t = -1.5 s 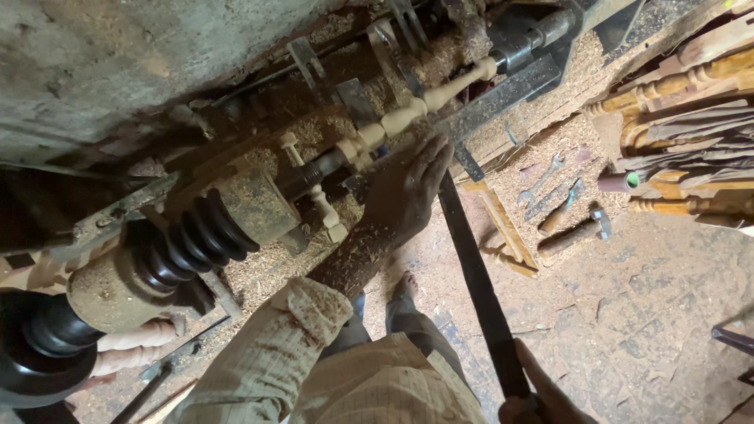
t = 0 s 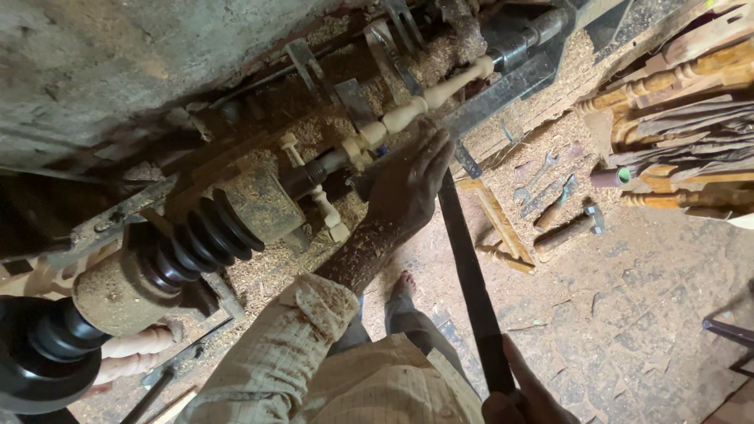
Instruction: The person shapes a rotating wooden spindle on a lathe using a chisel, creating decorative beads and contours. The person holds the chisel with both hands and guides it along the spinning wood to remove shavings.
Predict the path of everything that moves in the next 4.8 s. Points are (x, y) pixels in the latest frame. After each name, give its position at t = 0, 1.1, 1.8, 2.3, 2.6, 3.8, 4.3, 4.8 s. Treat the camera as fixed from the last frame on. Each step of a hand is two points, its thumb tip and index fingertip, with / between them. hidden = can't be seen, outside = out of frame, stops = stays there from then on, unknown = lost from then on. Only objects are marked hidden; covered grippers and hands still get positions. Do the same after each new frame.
long dark steel turning chisel: (471, 273) (544, 232) (542, 185) (543, 218) (541, 237) (503, 262) (492, 269) (496, 259)
left hand: (438, 166)/(447, 138) (431, 154)/(445, 134) (430, 143)/(432, 129) (430, 145)/(437, 132) (436, 141)/(439, 131) (455, 144)/(454, 127) stops

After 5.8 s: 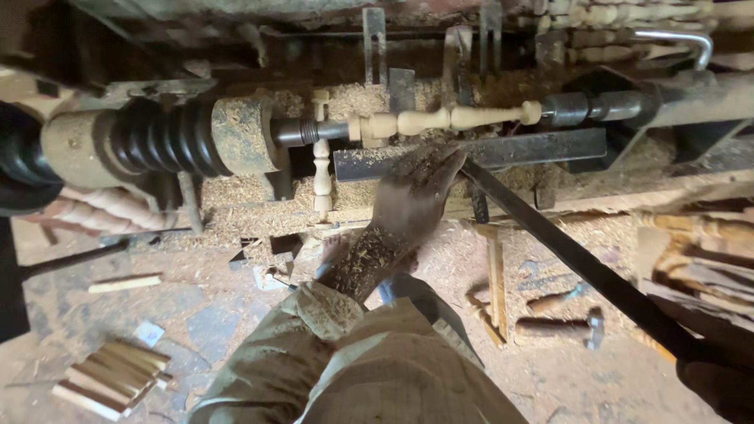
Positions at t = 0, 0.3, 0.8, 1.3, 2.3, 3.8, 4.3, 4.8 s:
long dark steel turning chisel: (571, 253) (566, 224) (533, 267) (483, 302) (441, 307) (487, 296) (483, 294) (485, 289)
left hand: (451, 161)/(460, 150) (457, 157)/(452, 144) (445, 155)/(448, 145) (448, 164)/(461, 153) (460, 174)/(477, 159) (480, 167)/(496, 156) (478, 167)/(507, 154) (494, 155)/(518, 146)
right hand: (641, 382)/(628, 329) (634, 350)/(622, 301) (609, 389)/(611, 340) outside/(526, 394) outside/(453, 387) (482, 420)/(513, 378) (468, 414)/(504, 374) (465, 408)/(500, 372)

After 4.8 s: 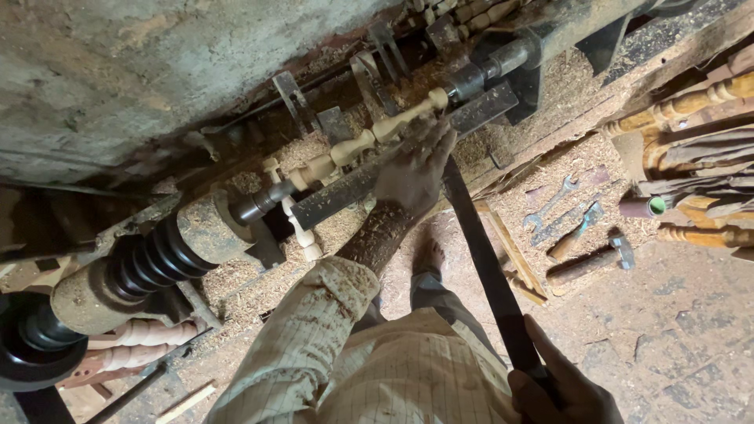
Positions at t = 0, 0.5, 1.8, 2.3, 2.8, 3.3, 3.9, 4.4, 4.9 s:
long dark steel turning chisel: (485, 261) (487, 259) (559, 156) (548, 152) (542, 199) (541, 232) (518, 262) (554, 240) (572, 187)
left hand: (437, 143)/(451, 127) (447, 151)/(464, 127) (439, 135)/(419, 124) (411, 135)/(407, 128) (426, 136)/(415, 133) (444, 149)/(447, 137) (455, 158)/(468, 138) (458, 158)/(465, 138) (453, 137)/(453, 127)
right hand: (519, 378)/(538, 329) (509, 371)/(529, 320) (673, 197)/(642, 154) (653, 183)/(621, 149) (655, 265)/(645, 222) (642, 333)/(652, 288) (577, 395)/(604, 362) (663, 366)/(667, 311) (712, 265)/(697, 219)

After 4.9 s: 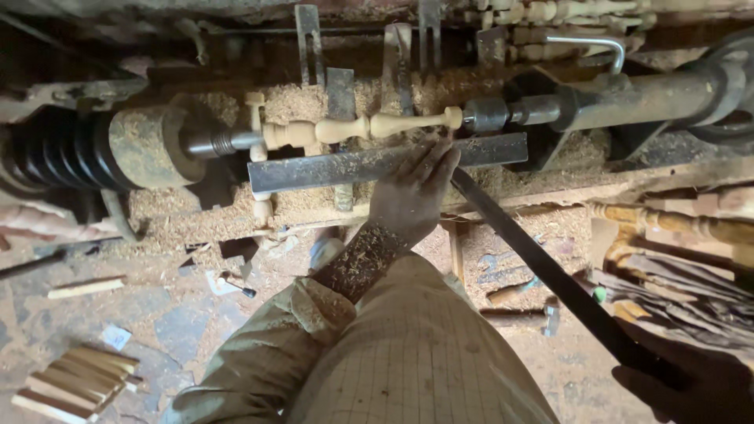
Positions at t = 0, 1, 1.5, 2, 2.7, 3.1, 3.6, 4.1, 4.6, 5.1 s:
long dark steel turning chisel: (536, 257) (558, 203) (553, 188) (534, 204) (517, 294) (453, 254) (399, 139) (396, 126) stops
wide flat chisel with blue collar: (342, 118) (342, 118) (342, 118) (342, 118) (342, 118) (342, 118) (342, 118) (342, 112) (467, 292) (453, 222)
left hand: (451, 160)/(455, 150) (433, 148)/(438, 131) (436, 152)/(430, 130) (418, 144)/(412, 135) (446, 166)/(449, 137) (422, 125)/(428, 110) (420, 117)/(427, 107) (408, 94)/(406, 90) (407, 172)/(411, 159) (440, 178)/(456, 173)
right hand: (616, 375)/(625, 330) (647, 273)/(634, 239) (651, 240)/(638, 210) (618, 258)/(599, 228) (556, 392)/(578, 354) (477, 345)/(492, 312) (393, 212)/(401, 186) (353, 194)/(351, 182) (468, 336)/(461, 331) (460, 283)/(467, 235)

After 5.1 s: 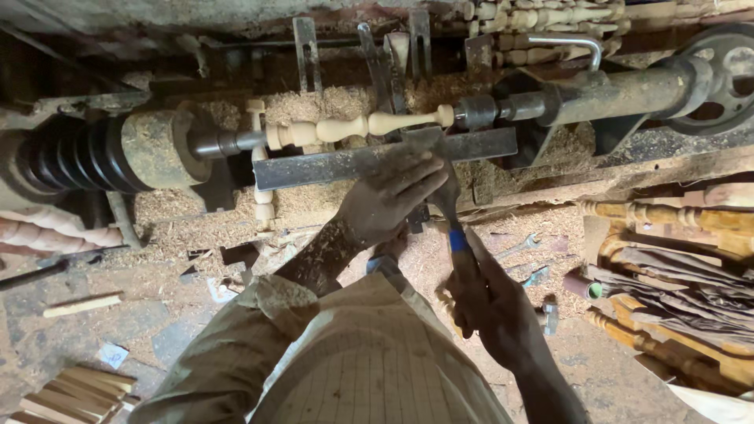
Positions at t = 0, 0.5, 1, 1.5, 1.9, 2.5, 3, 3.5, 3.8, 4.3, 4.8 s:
wide flat chisel with blue collar: (450, 214) (452, 204) (452, 204) (449, 205) (455, 203) (420, 235) (418, 215) (438, 198) (451, 184) (414, 214) (441, 197)
left hand: (435, 176)/(451, 169) (427, 185)/(442, 171) (430, 169)/(442, 163) (430, 174)/(440, 165) (432, 174)/(444, 165) (404, 209)/(403, 192) (381, 190)/(389, 179) (400, 181)/(396, 167) (403, 179)/(404, 165) (373, 201)/(383, 179) (396, 181)/(397, 169)
right hand: (459, 273)/(464, 228) (463, 254)/(456, 223) (461, 266)/(463, 220) (455, 267)/(462, 223) (465, 258)/(466, 218) (449, 294)/(442, 251) (452, 279)/(440, 222) (488, 254)/(463, 206) (504, 229)/(474, 190) (446, 286)/(434, 221) (485, 250)/(461, 205)

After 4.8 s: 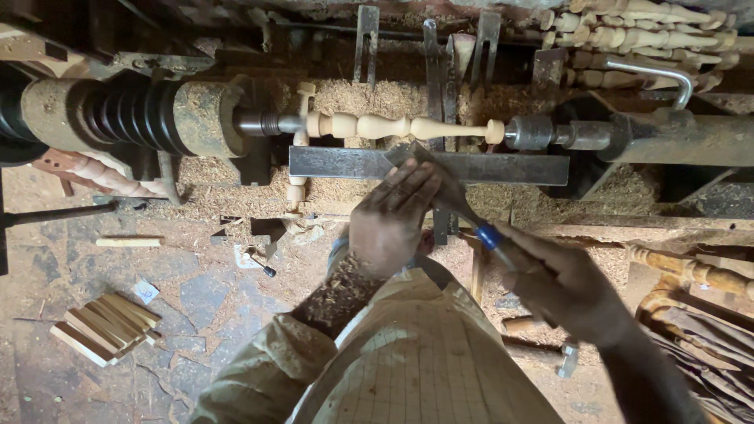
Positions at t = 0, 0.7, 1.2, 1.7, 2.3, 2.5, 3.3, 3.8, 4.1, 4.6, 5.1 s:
wide flat chisel with blue collar: (471, 217) (463, 221) (529, 253) (643, 311) (478, 276) (450, 271) (372, 250) (353, 235) (349, 235) (353, 237) (374, 236)
left hand: (430, 189)/(434, 177) (426, 181)/(429, 175) (386, 157)/(389, 132) (373, 122)/(377, 116) (407, 131)/(383, 126) (419, 126)/(374, 124) (352, 224)/(356, 202) (343, 194)/(356, 184) (343, 185)/(357, 181) (346, 187)/(358, 180) (361, 192)/(369, 178)
right hand: (508, 280)/(493, 227) (495, 291)/(485, 226) (528, 335)/(526, 278) (570, 368)/(569, 356) (482, 327)/(491, 325) (466, 319)/(475, 314) (371, 320)/(393, 265) (339, 312)/(365, 254) (329, 316)/(356, 258) (335, 286)/(374, 251) (367, 296)/(385, 251)

